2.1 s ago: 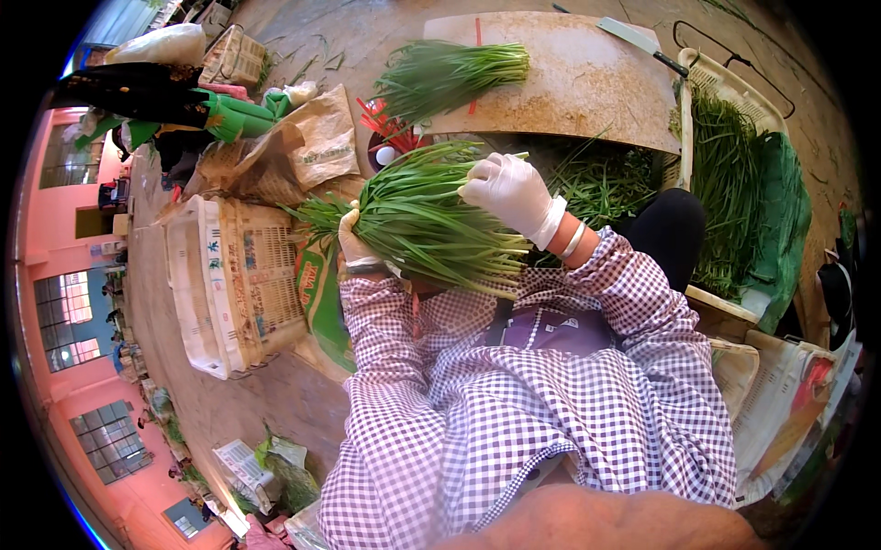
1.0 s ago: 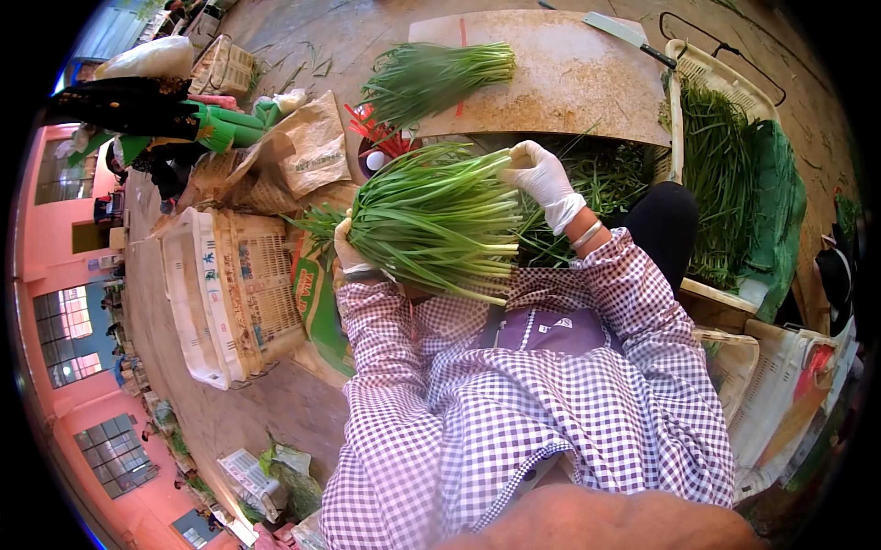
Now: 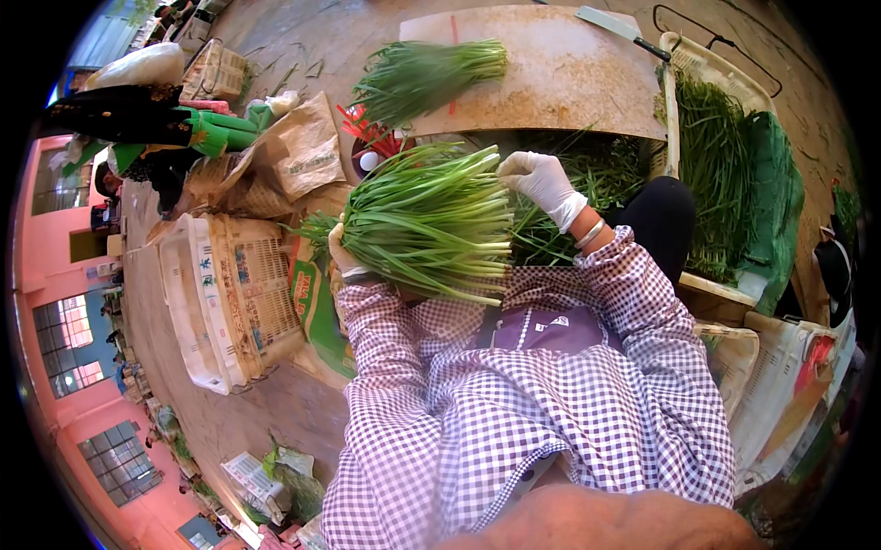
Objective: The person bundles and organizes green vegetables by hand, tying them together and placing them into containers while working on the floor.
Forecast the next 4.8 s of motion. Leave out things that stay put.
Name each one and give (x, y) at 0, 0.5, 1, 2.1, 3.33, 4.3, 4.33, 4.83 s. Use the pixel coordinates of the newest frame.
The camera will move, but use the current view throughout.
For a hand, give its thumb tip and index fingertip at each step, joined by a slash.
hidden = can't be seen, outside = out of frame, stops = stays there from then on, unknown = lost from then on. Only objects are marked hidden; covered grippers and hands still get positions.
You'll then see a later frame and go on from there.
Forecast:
left hand: (338, 225)/(350, 211) (338, 225)/(351, 211) (340, 224)/(352, 211) (328, 238)/(341, 213) (334, 231)/(347, 212) (318, 235)/(332, 218) (319, 234)/(330, 218) (320, 239)/(343, 209)
right hand: (503, 182)/(500, 174) (601, 148)/(603, 147) (491, 183)/(485, 169) (489, 198)/(487, 190) (496, 183)/(495, 183) (483, 222)/(467, 208) (482, 223)/(468, 210) (470, 225)/(466, 219)

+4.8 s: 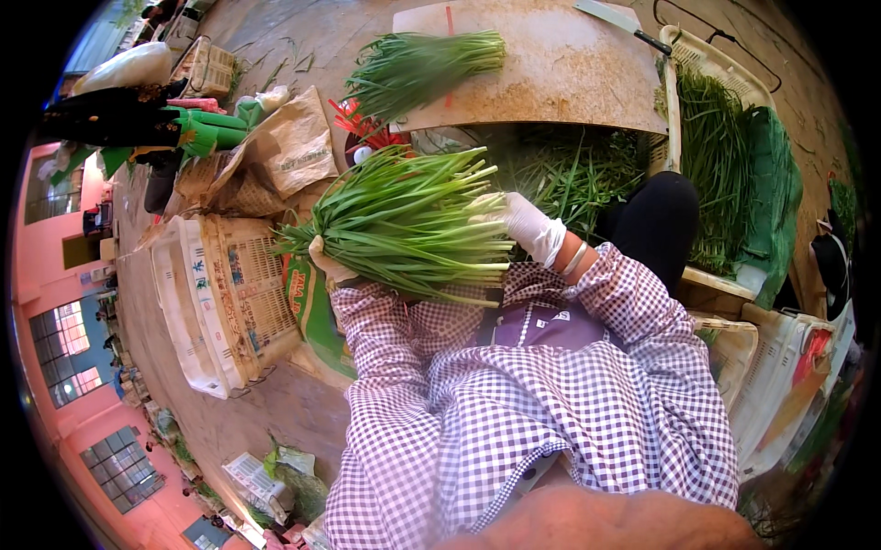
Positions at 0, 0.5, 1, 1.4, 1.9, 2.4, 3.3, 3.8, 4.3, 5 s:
right hand: (471, 220)/(466, 214) (489, 222)/(482, 219) (514, 220)/(511, 211) (472, 237)/(464, 217) (470, 242)/(465, 220) (461, 235)/(451, 218) (526, 219)/(524, 178) (573, 181)/(577, 166) (474, 219)/(464, 205) (488, 210)/(485, 193)

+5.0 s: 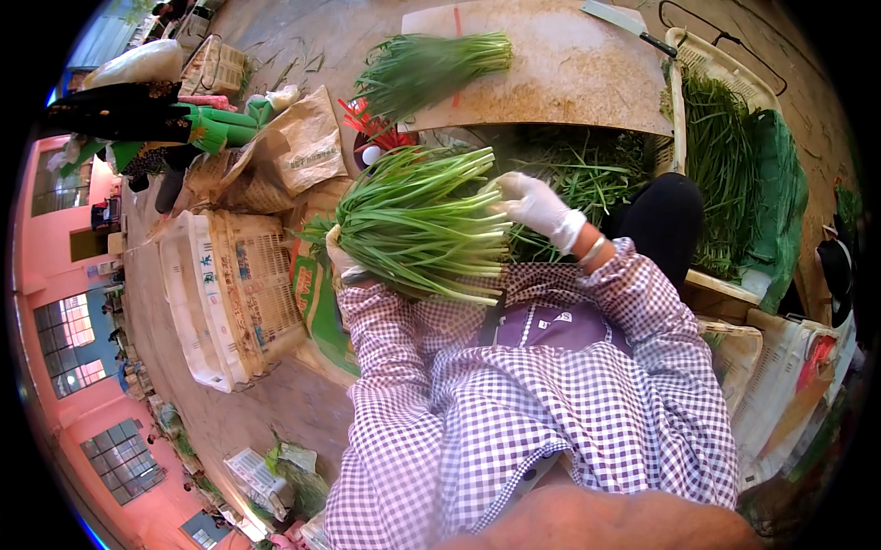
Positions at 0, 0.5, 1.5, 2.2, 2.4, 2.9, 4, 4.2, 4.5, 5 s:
bunch of green garlic chives: (413, 221) (413, 222) (416, 220) (401, 223) (400, 209) (405, 204) (401, 211) (402, 208) (401, 207) (409, 207)
left hand: (334, 226)/(350, 213) (333, 227)/(350, 212) (336, 224)/(352, 211) (317, 225)/(334, 202) (320, 223)/(332, 203) (324, 219)/(333, 200) (322, 224)/(336, 201) stops
right hand: (492, 209)/(490, 193) (477, 213)/(474, 204) (516, 167)/(519, 167) (508, 231)/(475, 204) (507, 203)/(500, 192) (458, 283)/(448, 275) (488, 295)/(478, 289) (502, 243)/(498, 230) (455, 218)/(454, 212) (580, 195)/(582, 189)

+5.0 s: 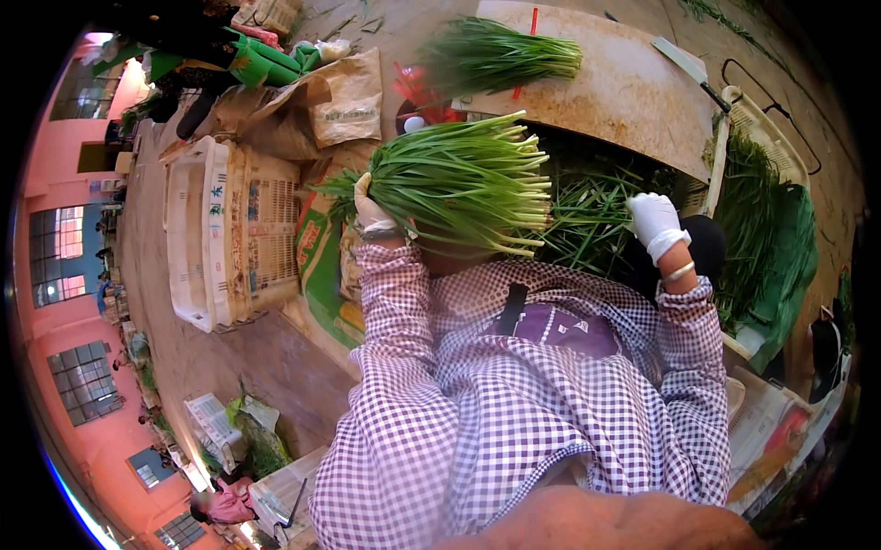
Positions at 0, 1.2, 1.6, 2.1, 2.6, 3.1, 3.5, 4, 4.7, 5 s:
bunch of green garlic chives: (446, 181) (442, 182) (440, 180) (438, 181) (442, 183) (441, 183) (447, 187) (438, 185) (418, 225) (410, 228)
left hand: (364, 176)/(379, 162) (366, 174)/(381, 160) (363, 177)/(382, 161) (363, 174)/(384, 156) (363, 176)/(385, 157) (363, 177)/(384, 160) (364, 179)/(383, 162) (350, 187)/(374, 166) (338, 227)/(361, 206) (335, 232)/(358, 212)
right hand: (617, 212)/(620, 208) (470, 222)/(460, 218) (457, 225)/(461, 223) (487, 228)/(482, 221) (527, 211)/(522, 199) (500, 197)/(503, 190) (588, 163)/(587, 156) (529, 220)/(522, 203) (515, 198)/(510, 192) (473, 216)/(466, 208)

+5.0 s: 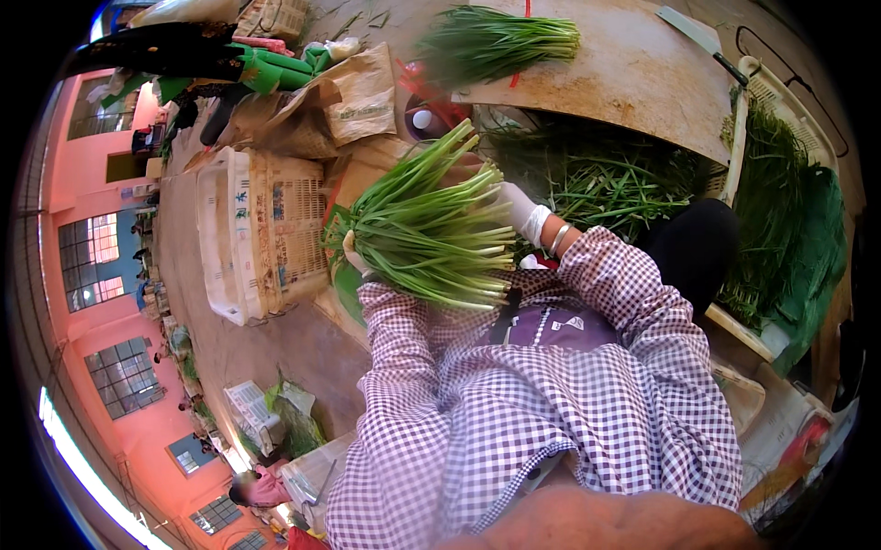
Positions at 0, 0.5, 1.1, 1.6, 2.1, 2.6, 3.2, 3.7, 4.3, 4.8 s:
bunch of green garlic chives: (420, 224) (418, 228) (408, 238) (408, 240) (406, 255) (415, 250) (410, 261) (407, 254) (410, 254) (418, 249)
left hand: (348, 232)/(368, 212) (342, 235)/(366, 213) (327, 249)/(339, 233) (319, 244)/(334, 233) (324, 256)/(336, 244) (336, 241)/(349, 227) (327, 256)/(337, 240) (320, 249)/(329, 242) (328, 240)/(339, 233) (339, 234)/(348, 219)
right hand: (475, 212)/(469, 204) (481, 206)/(468, 185) (516, 180)/(512, 168) (486, 196)/(471, 192) (499, 223)/(495, 221) (578, 185)/(575, 179) (508, 220)/(477, 201) (504, 208)/(494, 197) (494, 207)/(492, 199) (516, 194)/(519, 188)

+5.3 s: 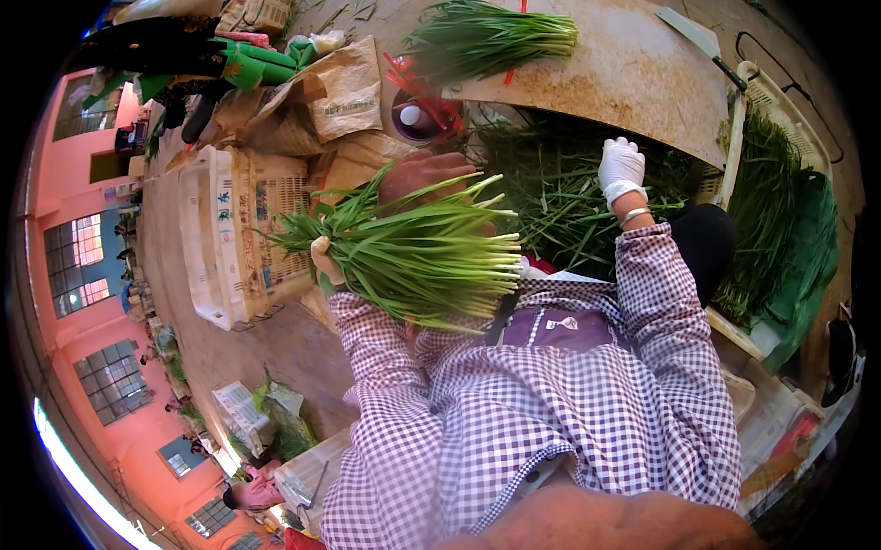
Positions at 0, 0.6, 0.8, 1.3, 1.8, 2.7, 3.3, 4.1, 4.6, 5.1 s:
bunch of green garlic chives: (409, 254) (406, 254) (411, 252) (410, 246) (396, 206) (394, 200) (373, 219) (376, 273) (364, 289) (368, 307)
left hand: (320, 240)/(332, 224) (319, 239)/(334, 225) (323, 238)/(338, 226) (324, 235)/(337, 219) (310, 213)/(320, 196) (318, 213)/(326, 200) (304, 205)/(307, 180) (310, 285)/(309, 270) (318, 311)/(317, 301) (372, 312)/(357, 330)
right hand: (599, 153)/(603, 150) (486, 193)/(475, 192) (518, 176)/(511, 178) (511, 245)/(495, 231) (559, 185)/(561, 192) (499, 225)/(492, 222) (522, 191)/(530, 197) (520, 186)/(525, 187) (477, 191)/(473, 182) (436, 191)/(429, 169)

